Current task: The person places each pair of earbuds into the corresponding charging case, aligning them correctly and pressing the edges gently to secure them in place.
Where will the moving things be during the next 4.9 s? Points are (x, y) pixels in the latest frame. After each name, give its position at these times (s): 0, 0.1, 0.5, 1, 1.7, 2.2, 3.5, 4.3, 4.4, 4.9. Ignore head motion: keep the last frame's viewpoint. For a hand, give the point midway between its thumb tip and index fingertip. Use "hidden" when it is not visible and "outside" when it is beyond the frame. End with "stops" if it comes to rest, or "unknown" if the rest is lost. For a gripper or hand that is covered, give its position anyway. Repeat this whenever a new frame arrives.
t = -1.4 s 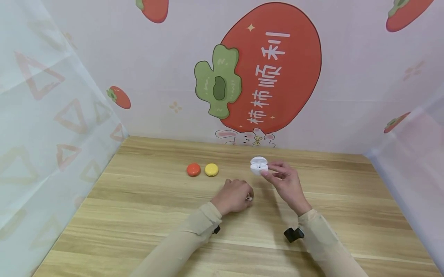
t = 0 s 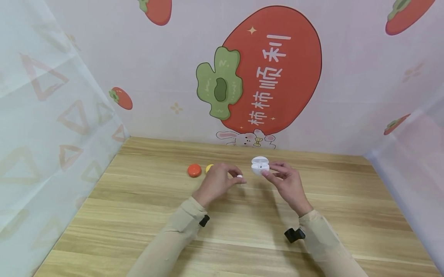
white earbud: (239, 177) (239, 175) (239, 171) (240, 169) (240, 166) (242, 162) (249, 165) stops
left hand: (245, 181) (244, 178) (243, 175) (244, 173) (242, 169) (245, 164) (248, 165) stops

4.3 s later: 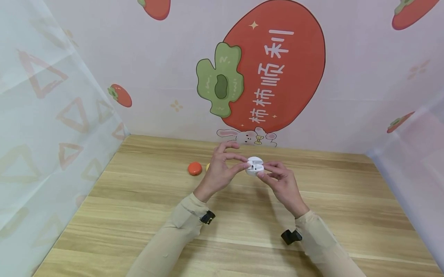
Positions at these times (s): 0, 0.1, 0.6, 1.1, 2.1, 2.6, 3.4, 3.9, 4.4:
white round charging case: (255, 166) (255, 166) (255, 165) (255, 166) (253, 167) (254, 169) (253, 171) (244, 170) (237, 172)
left hand: (249, 165) (249, 166) (249, 167) (248, 168) (249, 161) (250, 165) (254, 173) (246, 172) (238, 172)
right hand: (258, 171) (258, 171) (259, 171) (259, 171) (257, 172) (258, 171) (257, 172) (261, 173) (269, 178)

